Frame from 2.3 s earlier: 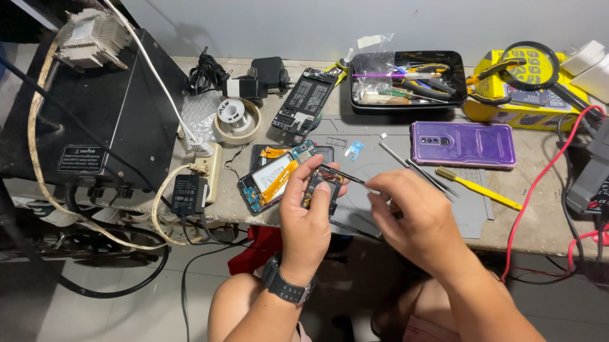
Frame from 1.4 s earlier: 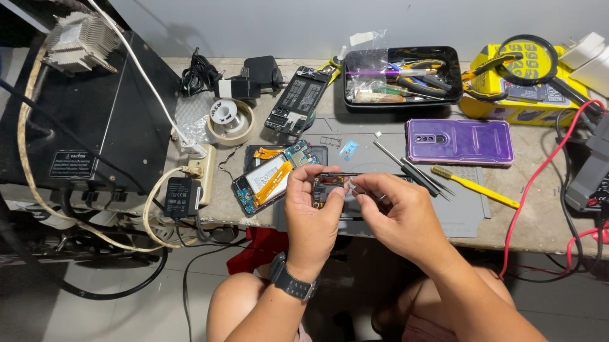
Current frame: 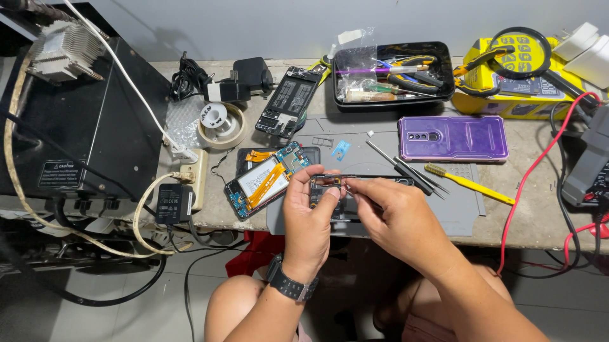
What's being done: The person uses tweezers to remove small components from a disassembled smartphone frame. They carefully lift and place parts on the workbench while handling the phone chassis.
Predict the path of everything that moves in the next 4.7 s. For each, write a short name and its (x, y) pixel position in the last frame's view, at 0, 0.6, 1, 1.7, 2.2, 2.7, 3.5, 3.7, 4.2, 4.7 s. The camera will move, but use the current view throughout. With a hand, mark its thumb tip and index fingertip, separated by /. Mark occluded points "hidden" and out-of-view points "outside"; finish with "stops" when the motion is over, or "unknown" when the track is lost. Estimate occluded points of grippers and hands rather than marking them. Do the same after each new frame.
black smartphone frame: (354, 204) (354, 203) (354, 206) (354, 205) (353, 205) (353, 205) (345, 220) (341, 222) stops
left hand: (336, 189)/(319, 170) (338, 190)/(326, 169) (338, 190)/(327, 166) (339, 191)/(327, 164) (339, 191)/(327, 163) (341, 192)/(324, 163) (342, 182)/(334, 168) stops
right hand: (358, 195)/(344, 185) (364, 192)/(346, 185) (360, 195)/(341, 187) (360, 192)/(345, 191) (363, 190)/(347, 193) (362, 194)/(346, 188) (368, 199)/(360, 201) stops

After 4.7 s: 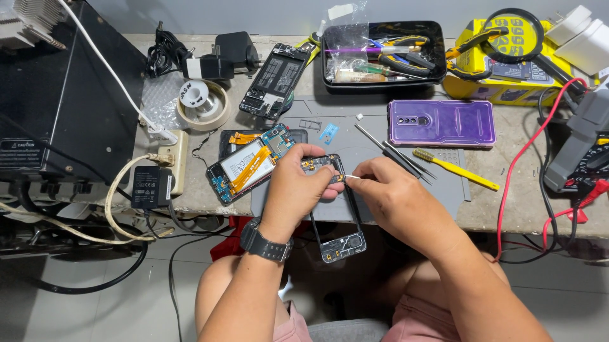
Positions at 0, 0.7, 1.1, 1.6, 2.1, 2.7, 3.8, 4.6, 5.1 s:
black smartphone frame: (334, 208) (333, 204) (333, 202) (337, 198) (343, 192) (344, 192) (346, 189) stops
curved-tip tweezers with dark handle: (358, 179) (359, 184) (359, 184) (357, 177) (367, 176) (369, 176) (375, 175) (378, 173) (379, 172)
left hand: (332, 167)/(327, 154) (332, 165)/(329, 151) (333, 165)/(332, 150) (336, 161)/(334, 147) (343, 157)/(340, 145) (344, 154)/(342, 143) (345, 151)/(342, 140) stops
right hand: (365, 187)/(354, 190) (359, 186)/(350, 182) (359, 186)/(350, 182) (363, 181)/(353, 175) (370, 178)/(362, 176) (372, 177)/(362, 173) (372, 176)/(363, 168) stops

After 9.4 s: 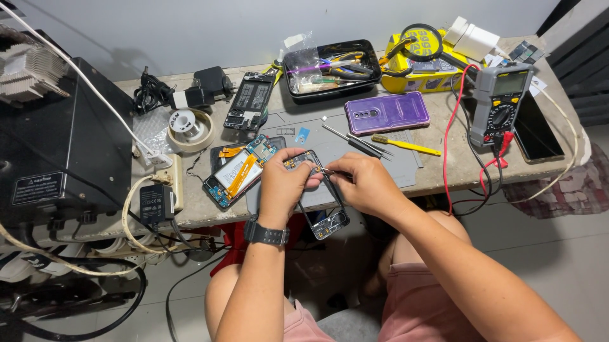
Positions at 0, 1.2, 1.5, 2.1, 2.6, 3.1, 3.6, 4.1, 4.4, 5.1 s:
black smartphone frame: (317, 195) (315, 192) (309, 195) (303, 194) (307, 194) (305, 194) (300, 195) stops
curved-tip tweezers with dark handle: (340, 174) (353, 171) (339, 154) (350, 153) (340, 155) (393, 156) (400, 161) (389, 165) (391, 169) (393, 160)
left hand: (309, 162)/(305, 152) (307, 161)/(301, 150) (302, 164)/(295, 154) (295, 164)/(288, 154) stops
right hand: (333, 177)/(325, 170) (352, 176)/(348, 165) (342, 156)/(335, 150) (377, 144)/(365, 127) (347, 157)/(346, 152) (390, 158)/(387, 150) (417, 169)/(411, 158) (399, 170)/(393, 164) (407, 171)/(397, 161) (406, 158)/(401, 152)

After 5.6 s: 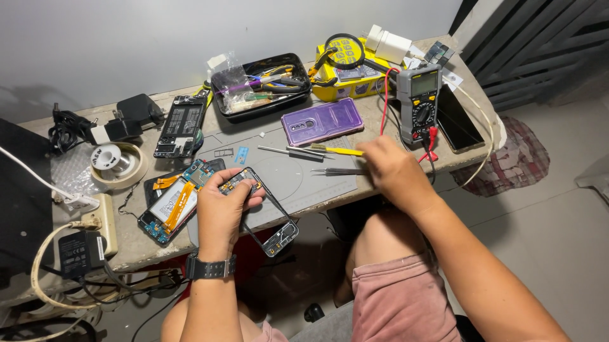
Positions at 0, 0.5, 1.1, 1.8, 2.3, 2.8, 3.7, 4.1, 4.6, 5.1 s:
black smartphone frame: (259, 211) (259, 212) (260, 211) (269, 213) (275, 203) (273, 201) (281, 199) (282, 195) (288, 194) (286, 199)
straight metal tweezers: (307, 151) (307, 151) (307, 151) (302, 151) (295, 173) hidden hidden hidden (283, 161) (290, 164)
left hand: (249, 181)/(241, 171) (250, 183)/(241, 172) (249, 182)/(242, 171) (257, 182)/(251, 172) (252, 176)/(248, 160) (245, 181)/(240, 165) (268, 228)/(256, 192) (266, 206)/(254, 182) (277, 212)/(260, 191) (279, 229)/(262, 189)
right hand: (368, 156)/(356, 152) (362, 139)/(364, 139) (365, 148)/(362, 147) (319, 150)/(317, 149) (307, 179)/(297, 167) (278, 238)/(275, 173) (303, 211)/(275, 176) (277, 177)/(267, 176) (296, 150)/(282, 156) (284, 172)/(286, 163)

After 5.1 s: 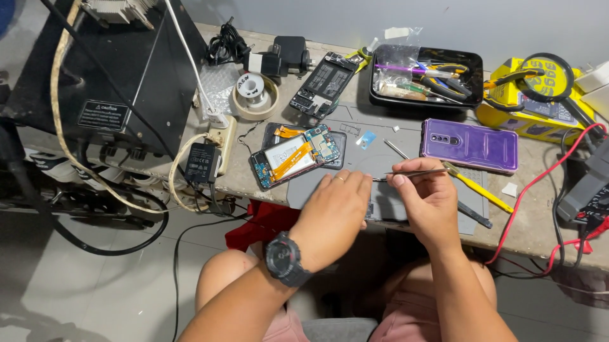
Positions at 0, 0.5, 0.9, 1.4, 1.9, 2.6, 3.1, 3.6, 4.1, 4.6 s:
black smartphone frame: (383, 200) (373, 198) (376, 206) (376, 204) (378, 205) (379, 204) (380, 204) (392, 205) stops
straight metal tweezers: (417, 173) (392, 179) (395, 212) (399, 209) (399, 210) (399, 206) (405, 204) (437, 200) (423, 199) (419, 200)
left hand: (360, 224)/(364, 179) (355, 223)/(353, 177) (358, 234)/(358, 185) (363, 237)/(354, 195) (363, 238)/(355, 196) (366, 237)/(361, 186) (360, 234)/(367, 168) (367, 223)/(367, 166) (371, 225)/(370, 173) (374, 222)/(371, 176)
right hand: (398, 175)/(405, 167) (384, 180)/(388, 172) (378, 205)/(380, 203) (386, 202)/(389, 202) (386, 202)/(389, 202) (383, 200)/(389, 198) (388, 199)/(391, 193) (417, 194)/(419, 187) (408, 197)/(409, 189) (409, 197)/(406, 194)

